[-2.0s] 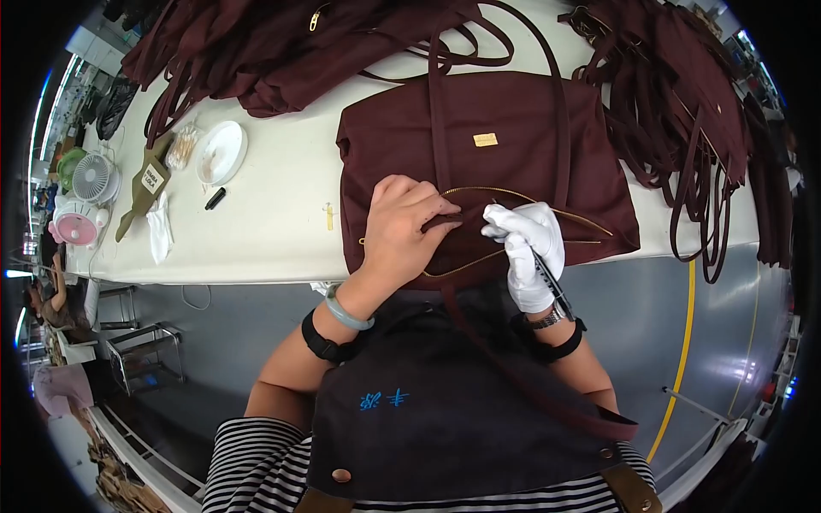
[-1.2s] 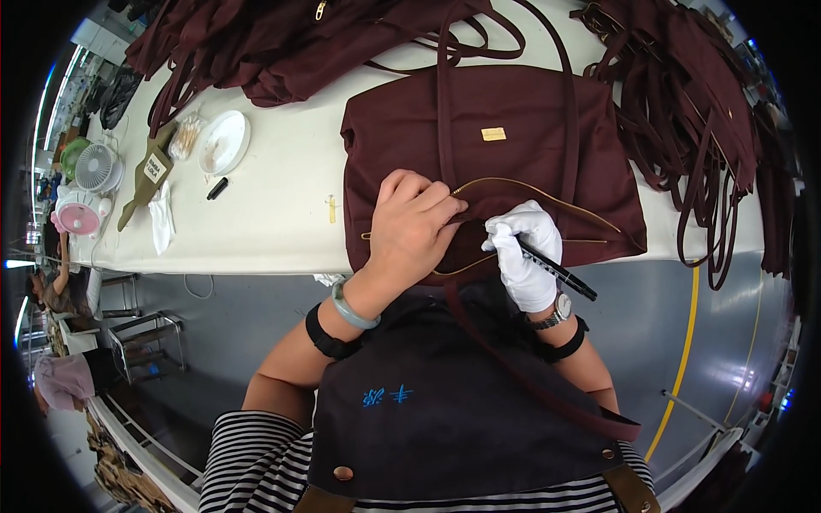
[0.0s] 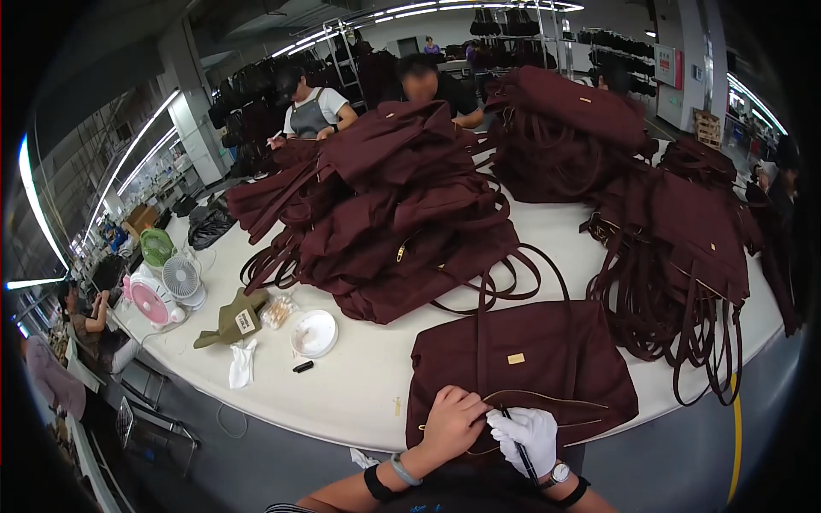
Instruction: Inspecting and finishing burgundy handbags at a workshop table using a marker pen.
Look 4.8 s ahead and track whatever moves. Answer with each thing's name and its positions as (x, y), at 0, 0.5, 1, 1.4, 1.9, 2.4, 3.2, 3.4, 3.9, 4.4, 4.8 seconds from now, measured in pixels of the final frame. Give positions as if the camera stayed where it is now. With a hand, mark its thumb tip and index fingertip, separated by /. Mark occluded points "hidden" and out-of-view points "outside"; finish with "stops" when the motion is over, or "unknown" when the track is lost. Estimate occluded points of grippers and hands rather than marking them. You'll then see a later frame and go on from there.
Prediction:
black marker pen: (521, 449) (518, 438) (512, 437) (525, 438) (638, 419) stops
right hand: (496, 430)/(493, 420) (495, 423)/(493, 410) (490, 425)/(487, 413) (497, 425)/(498, 412) (636, 401)/(624, 390) (636, 404)/(636, 388) (634, 397)/(634, 384) (634, 396)/(634, 383) (633, 396)/(632, 385) (635, 395)/(635, 383) (636, 390)/(637, 378)

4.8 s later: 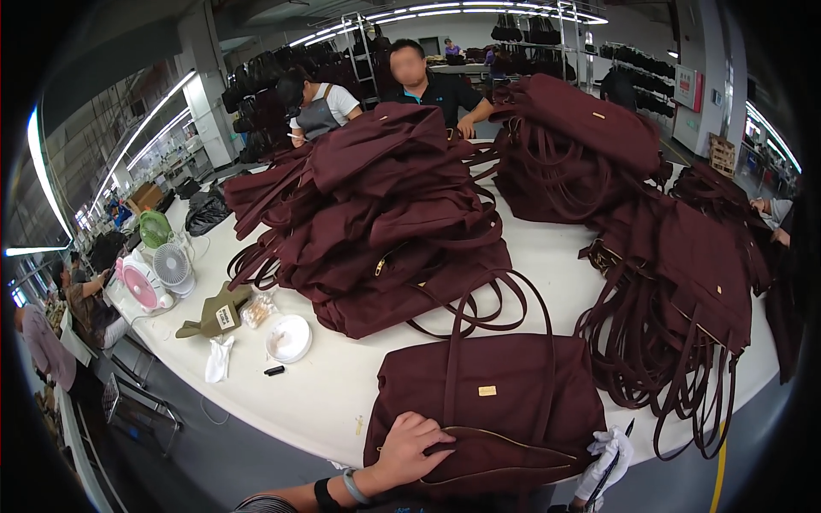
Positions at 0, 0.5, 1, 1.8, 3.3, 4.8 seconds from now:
burgundy handbag with gold zipper: (489, 412) (488, 412) (487, 412) (492, 410) (480, 410) (469, 405)
black marker pen: (611, 467) (611, 464) (611, 465) (619, 458) (592, 474) (582, 442)
left hand: (450, 452)/(450, 440) (452, 451)/(453, 441) (452, 452)/(453, 440) (463, 448)/(463, 437) (441, 445)/(442, 434) (502, 431)/(511, 418)
right hand: (615, 442)/(619, 429) (614, 441)/(616, 428) (615, 441)/(618, 427) (630, 430)/(637, 413) (594, 452)/(591, 453) (574, 419)/(579, 422)

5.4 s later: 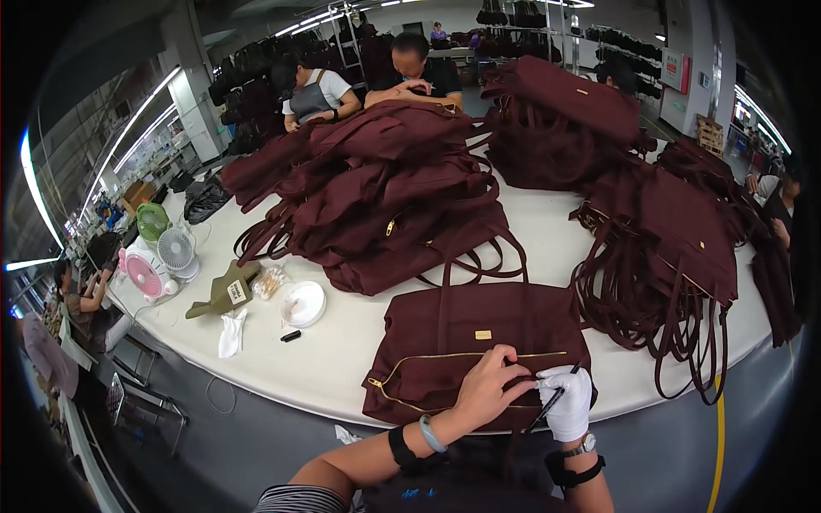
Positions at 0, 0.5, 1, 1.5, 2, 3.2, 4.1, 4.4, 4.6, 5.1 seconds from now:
black marker pen: (552, 400) (555, 401) (589, 404) (580, 390) (575, 391) (556, 415) (541, 418) stops
right hand: (541, 386)/(552, 382) (540, 389)/(552, 384) (570, 373)/(565, 361) (552, 375)/(558, 378) (547, 376)/(552, 378) (530, 397)/(533, 386) (519, 400)/(516, 389) stops

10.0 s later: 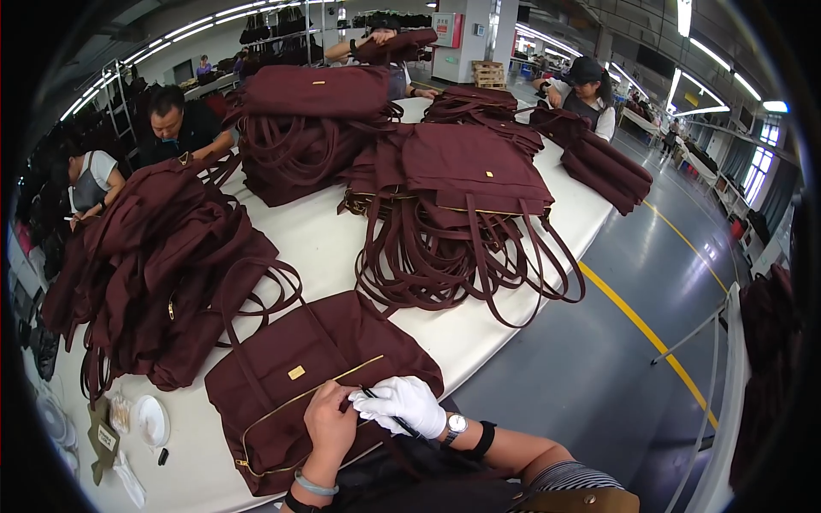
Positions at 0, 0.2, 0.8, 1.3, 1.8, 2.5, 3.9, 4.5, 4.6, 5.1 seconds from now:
black marker pen: (395, 418) (398, 424) (415, 403) (422, 399) (417, 406) (416, 407) (429, 397) (442, 388) (461, 382) (512, 362)
left hand: (355, 401)/(356, 391) (356, 407)/(357, 398) (367, 394)/(363, 385) (367, 394)/(365, 385) (368, 396)/(365, 386) (367, 395)/(364, 385) (366, 394)/(364, 384) (368, 401)/(362, 387) (372, 411)/(360, 389) outside/(592, 510)
right hand: (374, 411)/(356, 402) (374, 417)/(356, 409) (383, 398)/(378, 391) (387, 392)/(383, 385) (383, 400)/(378, 395) (383, 404)/(377, 396) (393, 391)/(387, 382) (419, 373)/(411, 365) (441, 365)/(429, 355) (479, 332)/(468, 329)

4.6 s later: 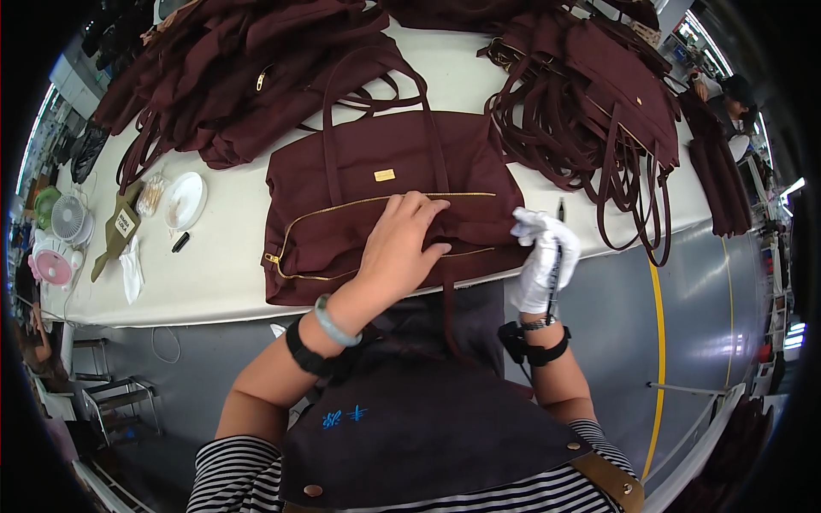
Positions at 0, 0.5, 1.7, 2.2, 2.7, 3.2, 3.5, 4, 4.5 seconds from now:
burgundy handbag with gold zipper: (393, 203) (390, 202) (392, 197) (384, 207) (385, 202) (386, 202) (388, 204) (396, 204) (402, 187)
black marker pen: (557, 260) (604, 272) (514, 262) (434, 284) (422, 287) (422, 306) (421, 288) (412, 288) (451, 241)
left hand: (447, 246)/(448, 216) (601, 496)/(595, 474) (355, 282)/(356, 268) (359, 297)/(355, 289) (361, 297)/(355, 296) (357, 277)/(342, 251) (359, 261)/(347, 254) (360, 274)/(350, 263) (369, 247)/(362, 239)
right hand: (547, 231)/(539, 215) (593, 222)/(583, 212) (490, 238)/(485, 220) (401, 278)/(406, 267) (389, 284)/(393, 273) (398, 296)/(398, 292) (394, 284)/(393, 277) (389, 284)/(384, 275) (400, 224)/(386, 224)

